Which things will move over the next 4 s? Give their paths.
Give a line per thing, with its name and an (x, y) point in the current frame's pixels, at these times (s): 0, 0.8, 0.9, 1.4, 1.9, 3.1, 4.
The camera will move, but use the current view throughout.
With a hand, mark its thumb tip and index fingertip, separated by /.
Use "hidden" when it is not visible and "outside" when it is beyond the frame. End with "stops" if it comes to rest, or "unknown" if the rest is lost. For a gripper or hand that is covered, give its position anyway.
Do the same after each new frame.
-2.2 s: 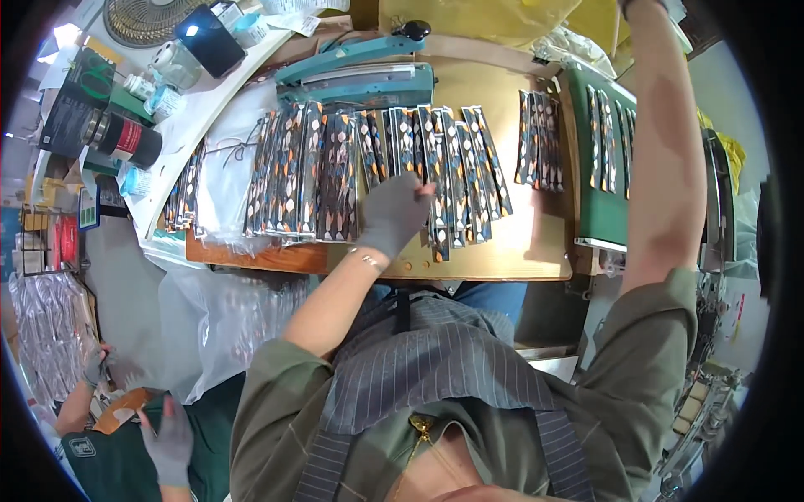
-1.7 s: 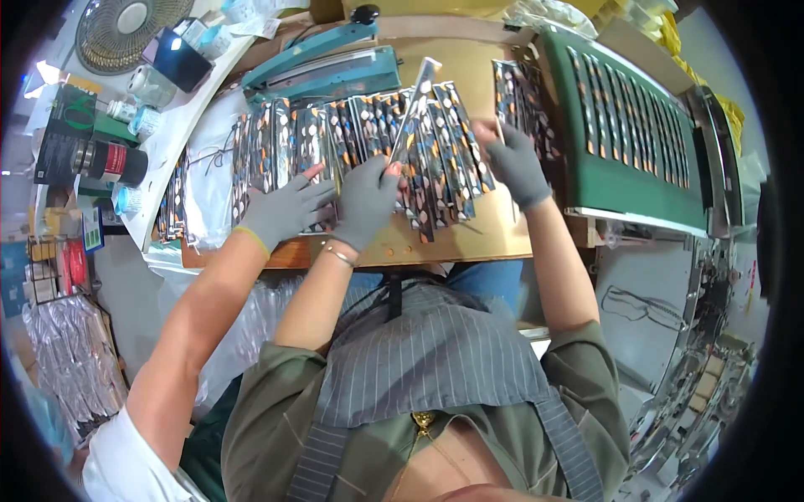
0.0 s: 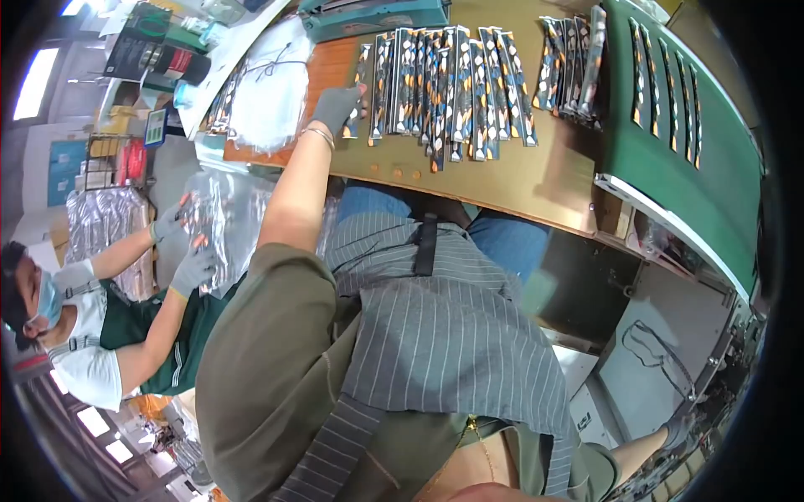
bundle of chopsticks in patterned wrappers: (450, 90) (450, 90) (450, 90) (450, 90) (450, 90) (449, 91) (352, 55)
left hand: (361, 90)/(360, 104) (365, 114)/(358, 121) (361, 113)/(350, 117) (376, 104)/(352, 91) (356, 98)/(349, 97) (366, 84)/(355, 84) (353, 104)/(346, 36)
right hand: (700, 403)/(703, 410) (697, 426)/(702, 422) (700, 409)/(709, 401) (459, 101)/(485, 113) (538, 51)/(574, 41) (532, 66)/(582, 67) (349, 95)/(375, 22)

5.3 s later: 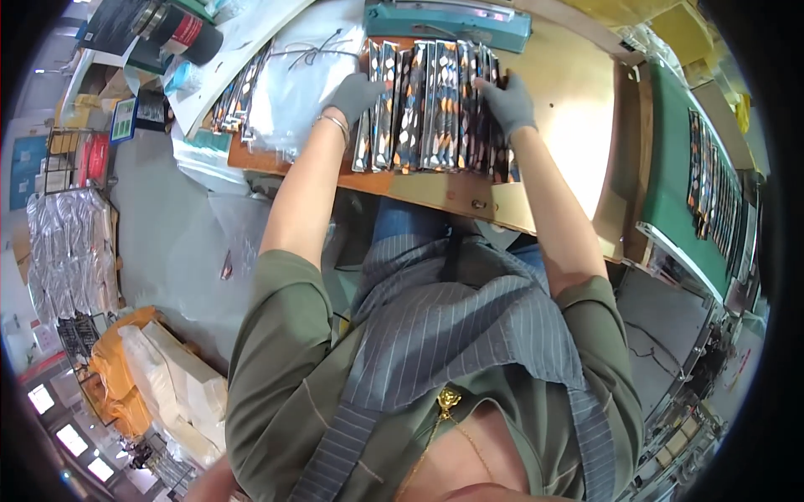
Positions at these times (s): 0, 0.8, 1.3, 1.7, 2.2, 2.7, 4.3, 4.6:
single patterned chopstick packet: hidden hidden hidden hidden (484, 143) (558, 239) (705, 302) (668, 236)
pair of bare wooden chopsticks: hidden hidden hidden hidden hidden (609, 195) (701, 338) hidden
left hand: (395, 86)/(372, 90) (404, 91)/(368, 66) (402, 161)/(384, 165) (369, 148)/(370, 157) (431, 220)/(434, 229) (531, 247)/(522, 281) (687, 325)/(677, 325) (651, 262)/(639, 267)
right hand: (476, 81)/(504, 74) (486, 84)/(509, 79) (483, 89)/(507, 80) (462, 89)/(491, 78) (489, 105)/(474, 117) (576, 213)/(558, 219) (721, 353)/(718, 336) (670, 389)/(672, 390)

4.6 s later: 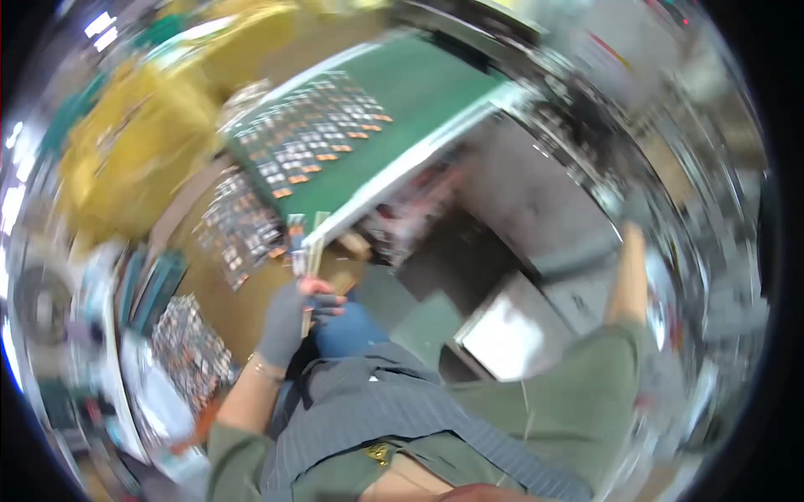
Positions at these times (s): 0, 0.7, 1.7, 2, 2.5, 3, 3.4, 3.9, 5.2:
bundle of chopsticks in patterned wrappers: (239, 226) (239, 226) (206, 244) (194, 287) (237, 391) (233, 400) (283, 379) (245, 324) (230, 319)
clear plastic bag: hidden hidden hidden hidden (155, 400) (155, 383) (182, 338) (236, 320) (226, 321)
single patterned chopstick packet: (297, 245) (93, 170) hidden hidden hidden hidden hidden hidden hidden
left hand: (302, 284)/(319, 289) (77, 178)/(86, 168) (213, 259)/(205, 242) (230, 318)/(198, 272) (181, 381)/(180, 378) (150, 380)/(161, 379) (207, 341)/(210, 343) (243, 359)/(244, 367) (180, 340)/(175, 352)
right hand: (608, 183)/(612, 177) (394, 125)/(397, 108) (204, 250)/(207, 226) (187, 321)/(178, 253) (191, 352)/(197, 351) (183, 360)/(184, 355) (210, 298)/(213, 299) (286, 328)/(295, 330) (187, 334)/(202, 305)

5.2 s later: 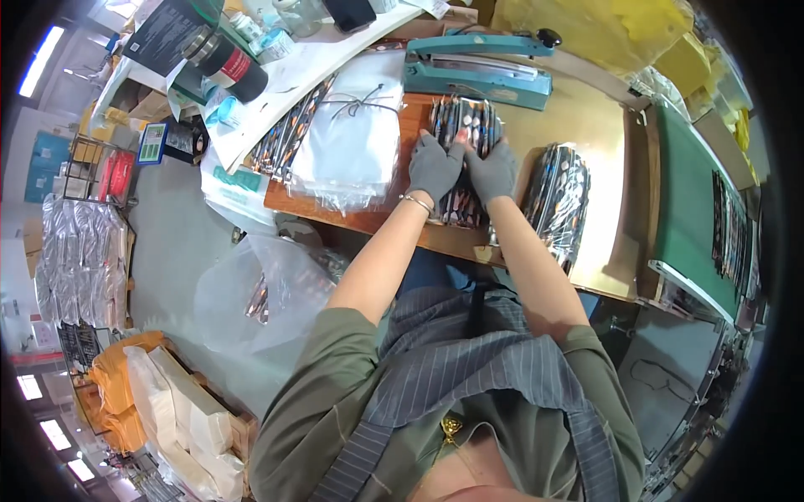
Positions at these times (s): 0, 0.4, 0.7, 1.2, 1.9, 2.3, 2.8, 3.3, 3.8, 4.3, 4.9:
bundle of chopsticks in patterned wrappers: (462, 157) (434, 128) (471, 167) (492, 191) (489, 281) (520, 296) (516, 283) (550, 137) (568, 176) (521, 171) (480, 127)
clear plastic bag: hidden hidden hidden hidden (360, 154) (461, 171) (505, 231) (533, 126) (552, 162) (516, 162) (478, 127)
left hand: (461, 139)/(417, 132) (447, 156)/(428, 116) (469, 211)/(461, 146) (486, 235)/(485, 170) (378, 137)/(373, 142) (426, 136)/(430, 153) (498, 318)/(468, 313) (461, 85)/(444, 99) (488, 86)/(494, 80) (513, 159)/(509, 139) (476, 103)/(473, 100)
right hand: (468, 142)/(503, 141) (442, 140)/(447, 103) (470, 216)/(488, 111) (475, 239)/(494, 143) (492, 196)/(470, 176) (541, 205)/(520, 180) (531, 291)/(502, 273) (586, 95)/(589, 95) (610, 104)/(611, 98) (543, 76)/(545, 87) (532, 54)/(539, 61)

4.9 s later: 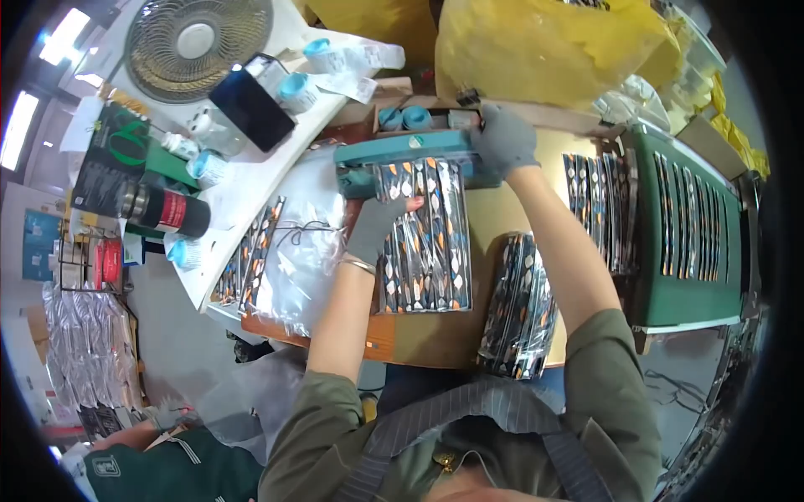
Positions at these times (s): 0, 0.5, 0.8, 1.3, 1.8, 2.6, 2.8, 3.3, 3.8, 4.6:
teal heat sealer lever: (408, 148) (412, 151) (416, 148) (416, 148) (416, 148) (416, 148) (412, 134) (402, 148) (404, 129) (404, 129)
bundle of chopsticks in patterned wrappers: (423, 236) (422, 235) (412, 255) (201, 455) (201, 455) (201, 455) (201, 455) (201, 455) (201, 455) hidden
bundle of chopsticks in patterned wrappers: (520, 305) (520, 305) (523, 318) (568, 298) (557, 408) (506, 370) (455, 284) (425, 232) (429, 266) outside
bundle of chopsticks in patterned wrappers: (598, 211) (598, 211) (598, 211) (598, 211) (598, 211) (598, 211) (598, 211) (598, 211) (591, 215) (566, 229)
clear plastic bag: (520, 305) (520, 305) (524, 315) (564, 326) (558, 420) (507, 365) (455, 277) (425, 227) (429, 258) outside
clear plastic bag: (423, 231) (422, 231) (412, 250) (202, 455) (202, 455) (202, 455) (202, 455) (202, 455) (202, 455) hidden
left hand: (417, 203)/(416, 193) (414, 202)/(410, 194) (420, 244)/(393, 209) (491, 231)/(480, 228) (515, 226)/(502, 218) (487, 272)/(479, 254) (442, 226)/(439, 218) (422, 206)/(420, 195) (413, 219)/(403, 200) (581, 271)/(568, 208)
right hand: (474, 119)/(485, 123) (472, 124)/(485, 121) (538, 327)/(549, 280) (613, 222)/(609, 208) (626, 229)/(621, 222) (514, 162)/(526, 163) (460, 85)/(481, 83) (475, 119)/(487, 126) (574, 153)/(606, 137) (589, 263)/(590, 203)

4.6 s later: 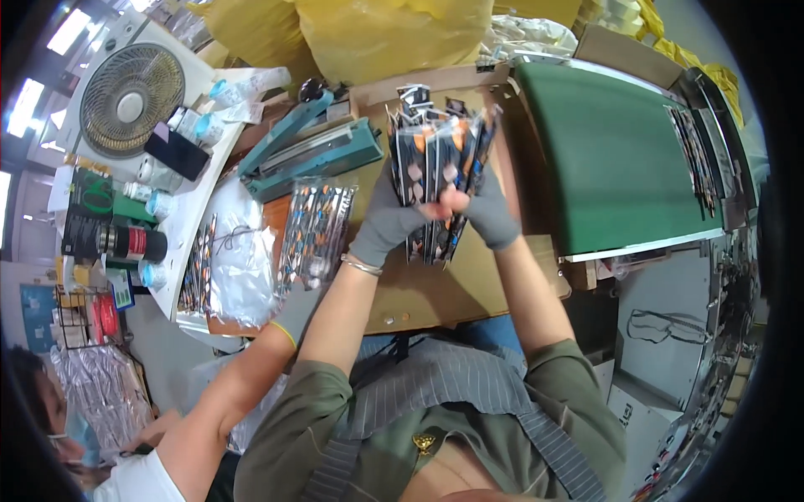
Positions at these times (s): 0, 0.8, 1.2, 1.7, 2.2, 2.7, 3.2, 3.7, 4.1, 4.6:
teal heat sealer lever: (283, 132) (283, 132) (283, 132) (283, 132) (283, 132) (283, 132) (283, 132) (288, 134) (296, 148) (296, 139)
bundle of chopsticks in patterned wrappers: (437, 176) (411, 338) (399, 334) (426, 347) (413, 308) (399, 216) (353, 249) (356, 234) (331, 221) (331, 216)
clear plastic bag: hidden (269, 260) (296, 266) (342, 263) (393, 296) (399, 210) (348, 246) (352, 225) (329, 215) (329, 212)
left hand: (448, 208)/(427, 154) (279, 270)/(267, 271) (318, 281)/(327, 277) (404, 308)/(394, 303) (413, 325)/(392, 327) (332, 178)/(334, 171) (315, 222)/(316, 199) (332, 201)/(337, 198) (310, 189)/(312, 182) (294, 196)/(295, 198)
right hand: (445, 196)/(448, 143) (373, 285)/(374, 286) (352, 280)/(342, 271) (398, 260)/(379, 248) (441, 290)/(445, 280) (461, 145)/(458, 140) (372, 220)/(395, 191) (323, 89)/(345, 83) (340, 104)/(353, 105) (358, 140)/(375, 114)

